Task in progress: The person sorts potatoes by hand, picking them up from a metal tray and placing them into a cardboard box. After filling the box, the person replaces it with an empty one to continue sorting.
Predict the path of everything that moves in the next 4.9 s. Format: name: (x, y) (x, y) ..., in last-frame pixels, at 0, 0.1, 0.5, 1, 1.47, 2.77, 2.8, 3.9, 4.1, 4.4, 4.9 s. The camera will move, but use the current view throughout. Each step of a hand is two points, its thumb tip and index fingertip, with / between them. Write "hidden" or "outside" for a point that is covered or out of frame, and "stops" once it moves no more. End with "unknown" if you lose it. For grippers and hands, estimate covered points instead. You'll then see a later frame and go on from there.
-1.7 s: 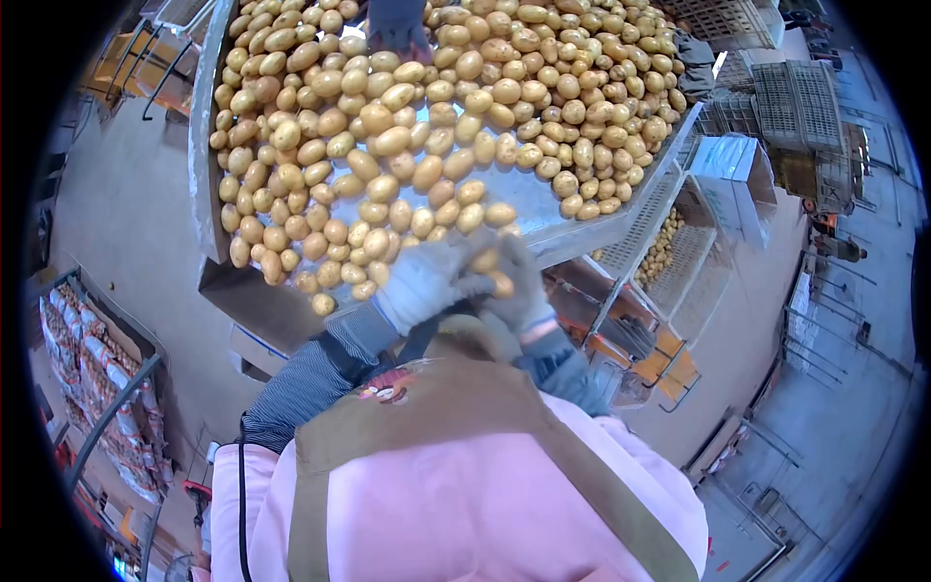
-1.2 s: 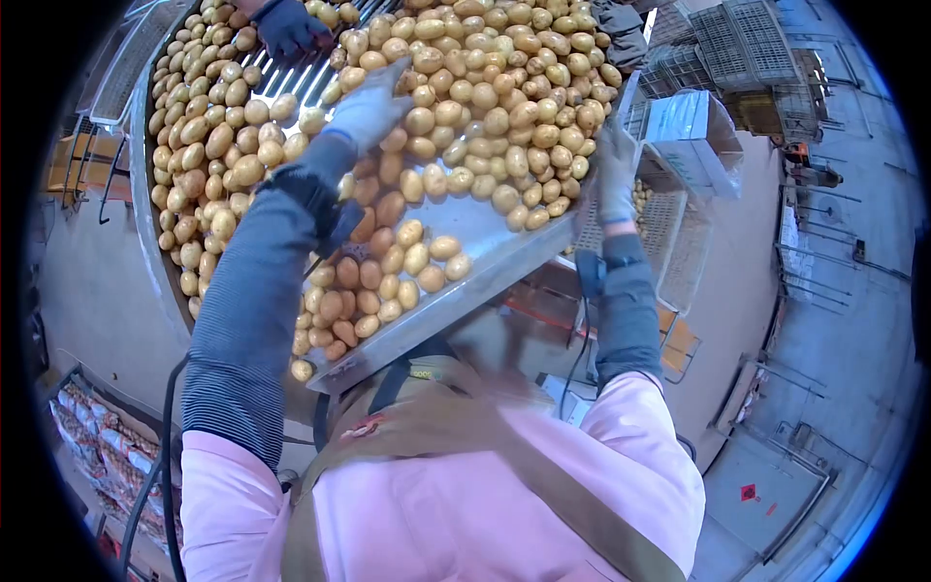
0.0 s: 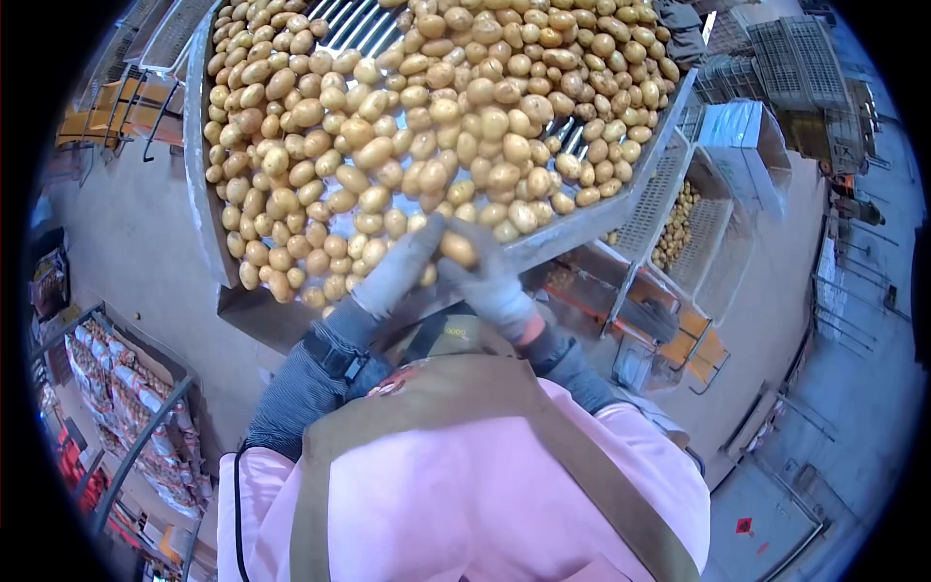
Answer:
yellow potato: (458, 249) (533, 245) hidden hidden hidden hidden hidden hidden hidden hidden hidden
yellow potato: (426, 274) (420, 284) (421, 245) (628, 310) (579, 255) hidden hidden hidden hidden hidden hidden
left hand: (429, 209)/(456, 237) (420, 225)/(447, 258) (385, 217)/(439, 225) (449, 243)/(452, 228) (510, 219)/(518, 209) (341, 309)/(315, 290) (337, 311)/(315, 293) (273, 304)/(281, 294) (273, 298)/(274, 288) (256, 299)/(260, 286) (260, 293)/(259, 280)
right hand: (450, 258)/(463, 217) (518, 252)/(534, 227) (583, 226)/(591, 197) (624, 292)/(619, 284) (572, 256)/(569, 232) (359, 283)/(364, 267) (365, 282)/(365, 256) (315, 299)/(296, 286) (284, 245)/(271, 224) (356, 297)/(339, 267) (299, 252)/(285, 247)

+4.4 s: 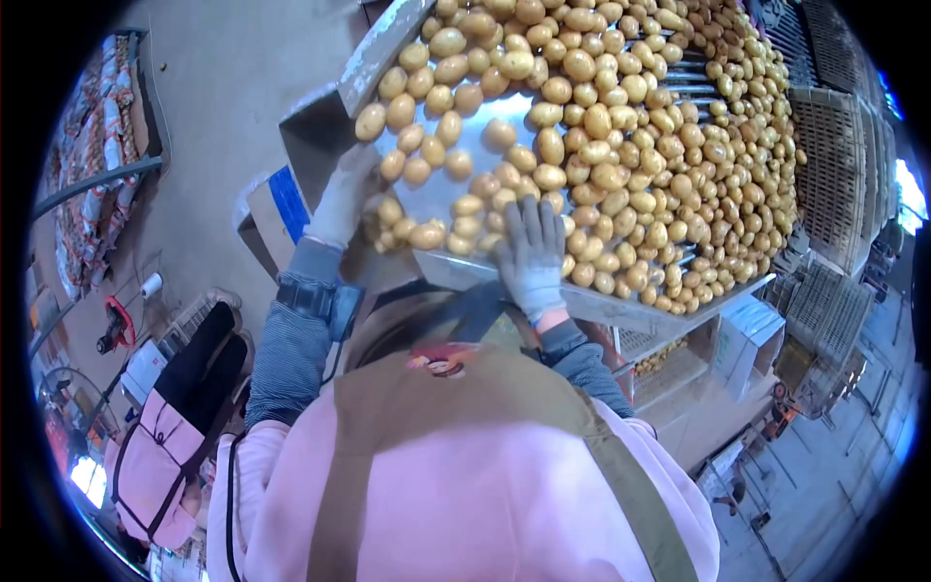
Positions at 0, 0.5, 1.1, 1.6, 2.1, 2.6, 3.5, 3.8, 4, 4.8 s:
handful of yellow potatoes: hidden hidden hidden hidden (558, 154) (599, 176) (630, 261) (637, 275) (635, 329) hidden
yellow potato: hidden hidden hidden hidden hidden hidden hidden (584, 258) (509, 211) hidden
left hand: (373, 154)/(375, 143) (379, 152)/(377, 136) (412, 142)/(404, 121) (494, 84)/(509, 75) (540, 136)/(542, 109) (547, 68)/(556, 45) (585, 273)/(604, 238) (586, 270)/(599, 240) (509, 220)/(518, 199) (403, 205)/(392, 187)
right hand: (481, 243)/(491, 205) (468, 157)/(460, 139) (462, 112)/(460, 100) (546, 79)/(543, 66) (540, 150)/(552, 122) (630, 172)/(599, 132) (645, 267)/(638, 223) (648, 286)/(641, 249) (653, 335)/(647, 316) (558, 261)/(587, 239)

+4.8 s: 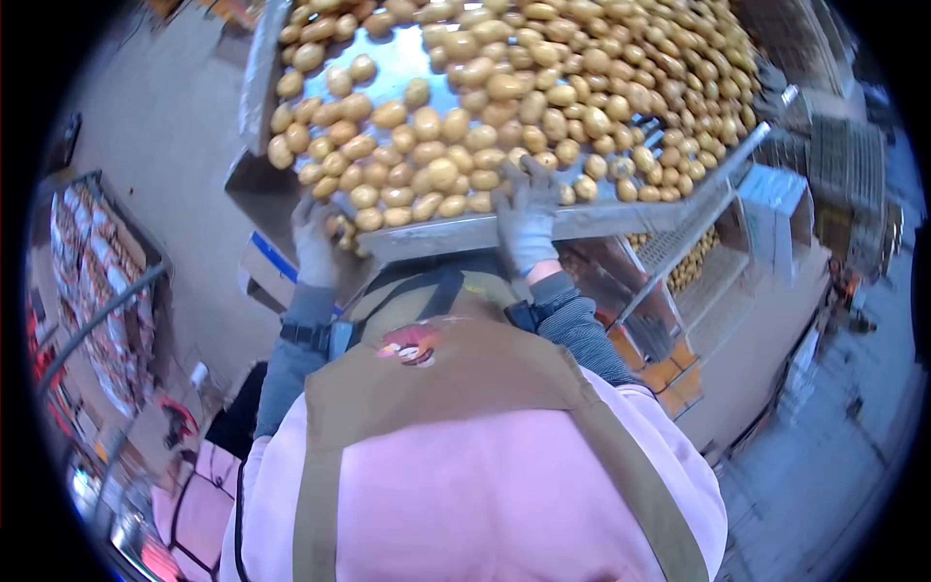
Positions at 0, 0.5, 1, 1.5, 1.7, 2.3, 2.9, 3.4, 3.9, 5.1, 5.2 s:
pair of yellow potatoes: hidden hidden hidden hidden hidden hidden hidden hidden (533, 199) (521, 211) (541, 216)
left hand: (326, 203)/(318, 194) (306, 180)/(311, 180) (295, 166)/(292, 165) (298, 179)/(296, 169) (300, 173)/(286, 165) (354, 111)/(334, 102) (441, 85)/(449, 60) (451, 16)/outside (522, 157)/(518, 146) (547, 102)/(558, 86) (543, 105)/(544, 94)
right hand: (496, 190)/(511, 155) (345, 113)/(336, 91) (373, 215)/(352, 203) (368, 228)/(349, 201) (444, 195)/(435, 171) (385, 90)/(390, 71) (485, 98)/(487, 72) (569, 44)/(562, 40) (550, 151)/(524, 143) (529, 204)/(530, 177) (546, 208)/(547, 174)

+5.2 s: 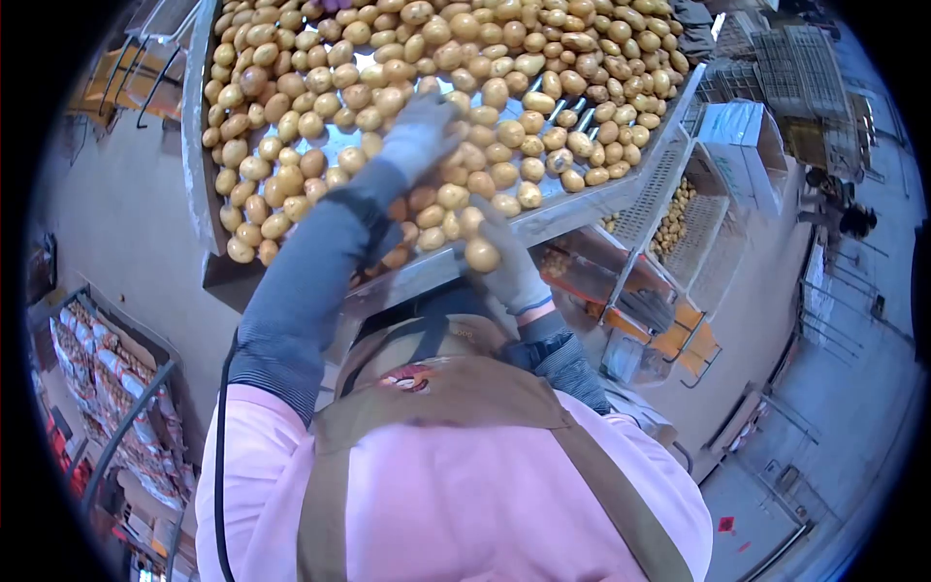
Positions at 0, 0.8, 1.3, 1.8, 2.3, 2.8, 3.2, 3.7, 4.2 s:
pair of yellow potatoes: (479, 243) (720, 224) hidden hidden hidden hidden hidden hidden hidden
left hand: (456, 129)/(454, 117) (457, 162)/(454, 138) (477, 184)/(489, 164) (295, 287)/(295, 279) (297, 272)/(291, 259) (392, 230)/(397, 195) (336, 244)/(330, 238) (304, 266)/(295, 257) (346, 241)/(338, 220)
right hand: (479, 236)/(474, 199) (733, 208)/(717, 199) (702, 121)/(696, 111) (392, 240)/(387, 205) (352, 174)/(359, 161) (598, 282)/(601, 271) (593, 209)/(605, 194) (417, 202)/(417, 179) (484, 126)/(488, 111)

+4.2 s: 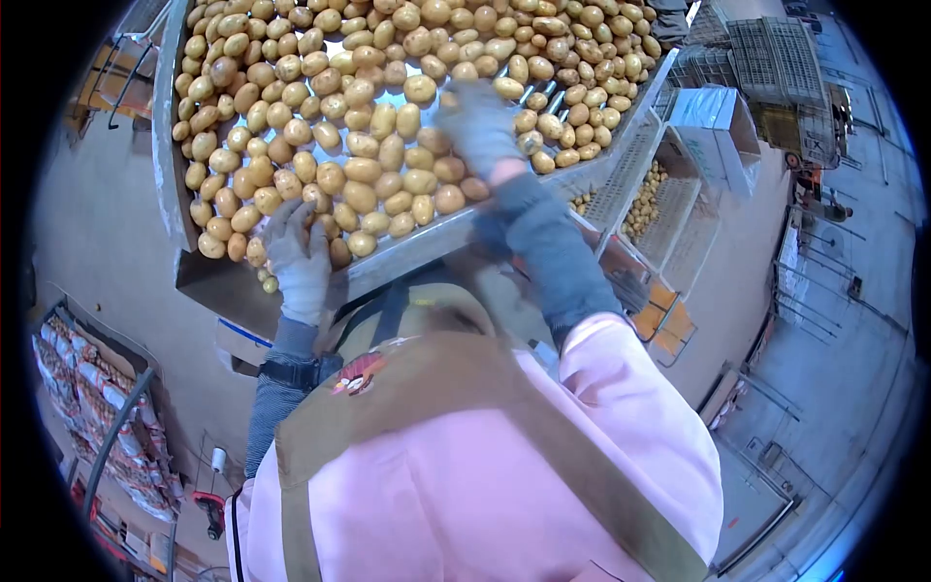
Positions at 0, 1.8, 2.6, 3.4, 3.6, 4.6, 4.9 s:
handful of yellow potatoes: hidden hidden hidden hidden hidden (440, 187) (456, 206)
left hand: (317, 229)/(308, 208) (408, 151)/(405, 123) (378, 102)/(377, 84) (330, 180)/(350, 187) (337, 202)/(353, 205) (347, 151)/(341, 123) (447, 204)/(447, 172)
right hand: (454, 109)/(458, 94) (614, 250)/(614, 238) (508, 109)/(510, 99) (434, 54)/(437, 42) (400, 51)/(403, 48) (467, 166)/(423, 156) (469, 171)/(443, 155)

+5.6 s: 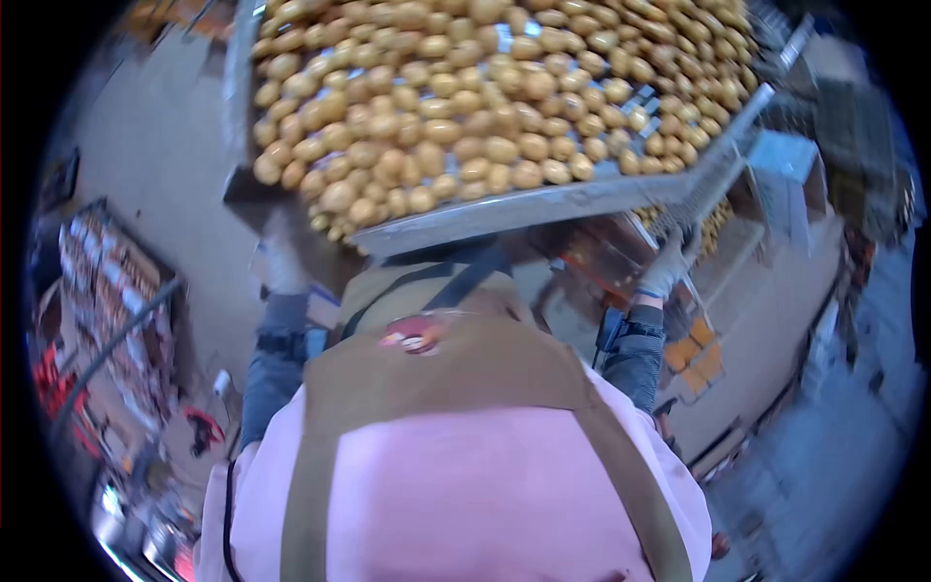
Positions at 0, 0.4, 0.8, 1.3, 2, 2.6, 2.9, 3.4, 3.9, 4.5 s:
left hand: (280, 210)/(293, 202) (286, 202)/(306, 185) (269, 179)/(281, 173) (288, 191)/(285, 177) (287, 192)/(282, 177) (280, 173)/(278, 168) (322, 185)/(309, 161) (303, 167)/(300, 146) (291, 161)/(304, 163) (306, 168)/(299, 165)
right hand: (666, 230)/(676, 223) (342, 232)/(319, 200) (292, 154)/(291, 128) (347, 219)/(320, 206) (389, 218)/(368, 197) (350, 212)/(329, 191) (394, 199)/(385, 179) (395, 172)/(376, 139) (363, 78)/(361, 59) (401, 171)/(386, 132)

